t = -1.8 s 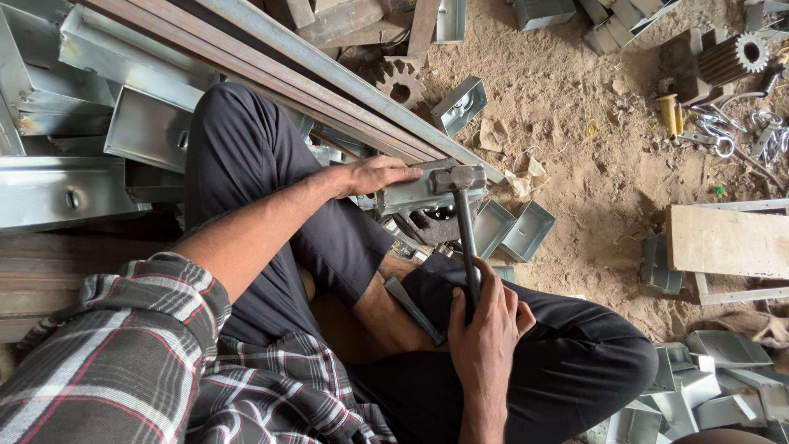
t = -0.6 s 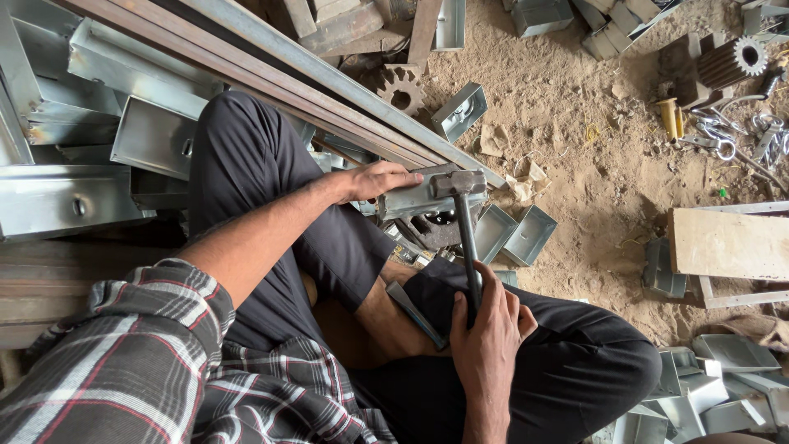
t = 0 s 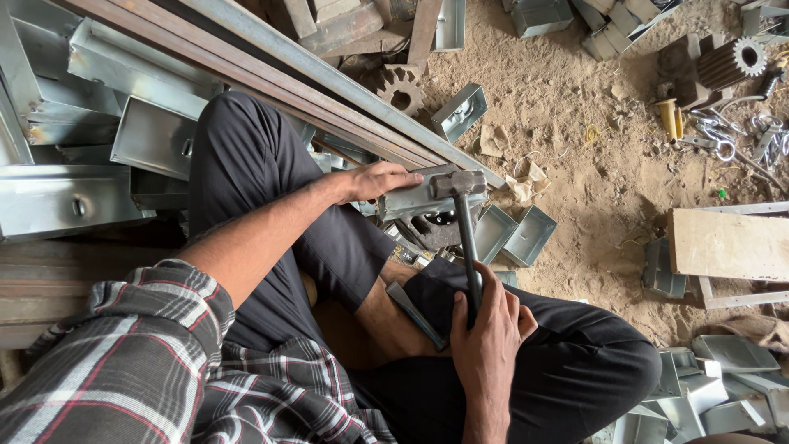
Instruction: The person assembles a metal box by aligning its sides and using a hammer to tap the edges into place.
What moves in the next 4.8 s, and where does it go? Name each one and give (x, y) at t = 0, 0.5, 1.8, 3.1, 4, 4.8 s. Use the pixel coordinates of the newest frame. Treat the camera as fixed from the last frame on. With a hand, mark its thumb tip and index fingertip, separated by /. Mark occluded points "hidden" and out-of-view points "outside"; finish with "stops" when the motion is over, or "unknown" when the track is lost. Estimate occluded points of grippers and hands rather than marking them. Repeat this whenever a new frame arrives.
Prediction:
right hand: (459, 295)/(480, 265) (457, 295)/(480, 265) (461, 293)/(500, 257) (464, 294)/(484, 263) stops

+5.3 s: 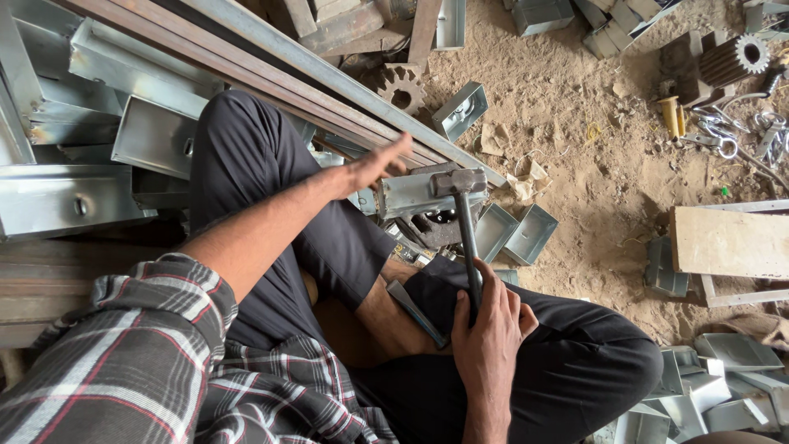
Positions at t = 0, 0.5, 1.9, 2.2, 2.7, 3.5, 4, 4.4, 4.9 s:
steel hammer: (466, 224) (467, 223) (467, 224) (480, 212) (540, 202) (516, 204) (494, 202) (518, 231) (517, 233)
left hand: (401, 137)/(407, 152) (407, 146)/(412, 165) (420, 188)/(416, 176) (419, 187)/(411, 165) (418, 189)/(411, 159) (417, 199)/(401, 150) (419, 199)/(402, 150) (419, 195)/(409, 169) (418, 196)/(408, 168)
right hand: (462, 293)/(481, 261) (461, 293)/(482, 263) (461, 262)/(484, 246) (470, 240)/(475, 244) (516, 233)/(489, 246) (508, 224)/(486, 245) (497, 220)/(480, 239) (510, 257)/(488, 274) (509, 257)/(484, 270)

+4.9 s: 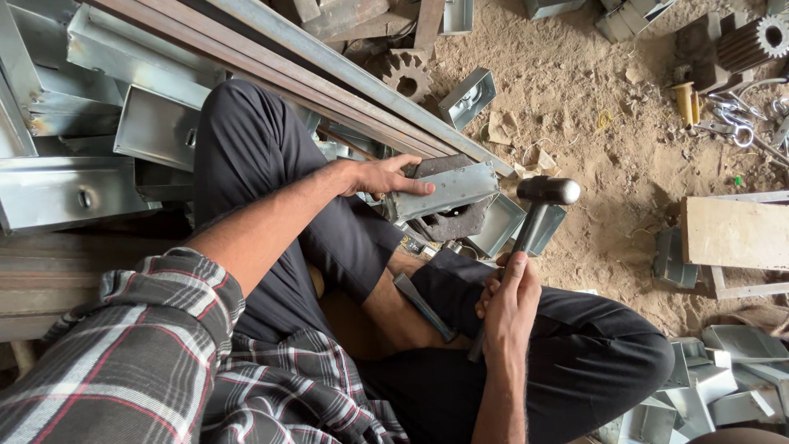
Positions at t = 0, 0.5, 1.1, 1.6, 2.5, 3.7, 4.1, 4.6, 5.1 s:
steel hammer: (530, 229) (499, 222) (498, 222) (504, 225) (544, 237) (552, 266) (499, 277) (506, 285) (510, 274)
galvanized sheet-metal box: (444, 191) (443, 191) (442, 191) (442, 194) (418, 135) (467, 182) stops
left hand: (428, 191)/(416, 161) (427, 191)/(414, 161) (427, 190)/(414, 162) (423, 191)/(410, 159) (426, 192)/(410, 113) (457, 231)/(447, 160) stops
right hand: (521, 254)/(495, 267) (492, 248)/(480, 265) (489, 248)/(479, 264) (497, 252)/(482, 265) (535, 262)/(505, 268) (501, 302)/(499, 310) (482, 308)/(471, 320) (493, 300)/(474, 316) (498, 300)/(474, 312)

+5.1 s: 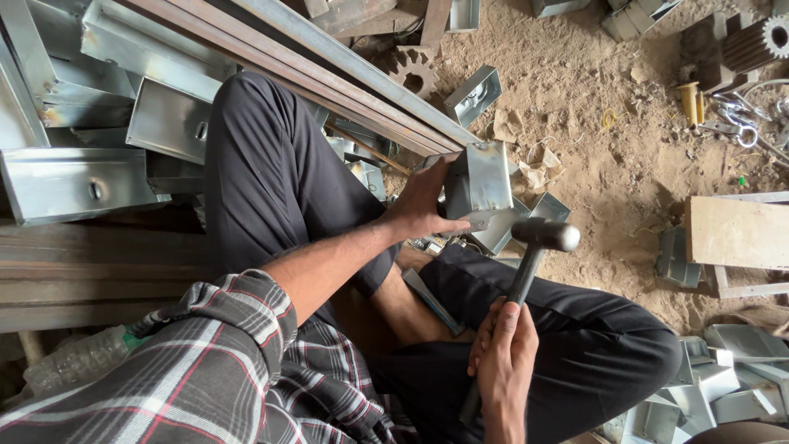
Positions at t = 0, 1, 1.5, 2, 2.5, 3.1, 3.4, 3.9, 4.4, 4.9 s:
steel hammer: (525, 274) (481, 233) (653, 167) (597, 163) (546, 212) (516, 214) (512, 212) (507, 215) (517, 204) (519, 196)
galvanized sheet-metal box: (477, 183) (469, 177) (485, 172) (473, 167) (466, 175) hidden hidden hidden hidden hidden
left hand: (469, 229)/(467, 155) (466, 227)/(461, 152) (464, 213)/(457, 143) (434, 180)/(497, 126) (453, 204)/(542, 137) (471, 208)/(560, 148) (477, 211)/(560, 145) (480, 216)/(559, 152) stops
right hand: (513, 300)/(487, 311) (473, 266)/(472, 286) (623, 208)/(605, 223) (583, 172)/(591, 198) (543, 220)/(551, 225) (522, 226)/(534, 230) (516, 224)/(528, 232) (499, 224)/(516, 232) (518, 211)/(521, 212) (511, 210)/(517, 214)

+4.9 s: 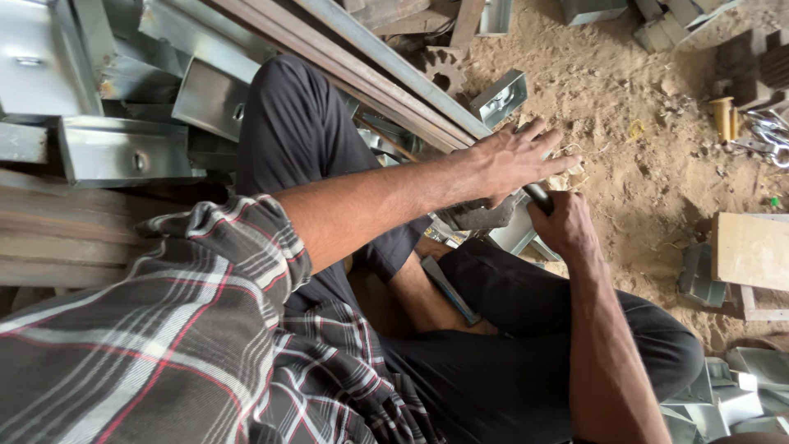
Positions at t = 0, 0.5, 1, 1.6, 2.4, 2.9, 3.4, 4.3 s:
left hand: (496, 211)/(580, 155) (495, 211)/(578, 153) (493, 208)/(581, 156) (490, 193)/(580, 172) (490, 206)/(572, 174) (498, 190)/(572, 183) (486, 195)/(578, 195) (507, 190)/(577, 183)

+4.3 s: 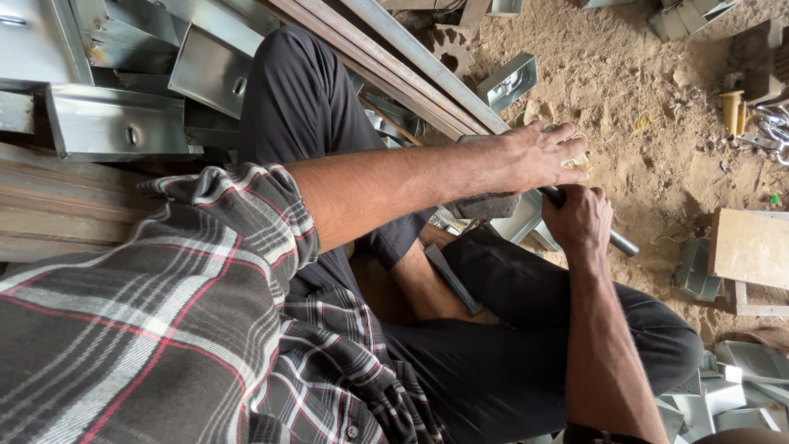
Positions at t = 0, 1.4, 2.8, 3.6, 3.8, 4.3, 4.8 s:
steel hammer: (554, 196) (537, 199) (553, 192) (562, 192) (562, 189) (558, 187) (535, 192)
galvanized sheet-metal box: hidden hidden (486, 168) (519, 182) (529, 176) (498, 145) (489, 150)
left hand: (514, 178)/(587, 174) (512, 169)/(587, 170) (472, 184)/(584, 151) (506, 176)/(608, 164) (513, 169)/(616, 140) (487, 148)/(592, 99) (480, 148)/(574, 123)
right hand: (546, 195)/(555, 195) (546, 204)/(553, 205) (553, 193)/(555, 195) (564, 192)/(564, 197) (568, 192)/(567, 195) (563, 187)/(560, 199) (517, 192)/(539, 203)

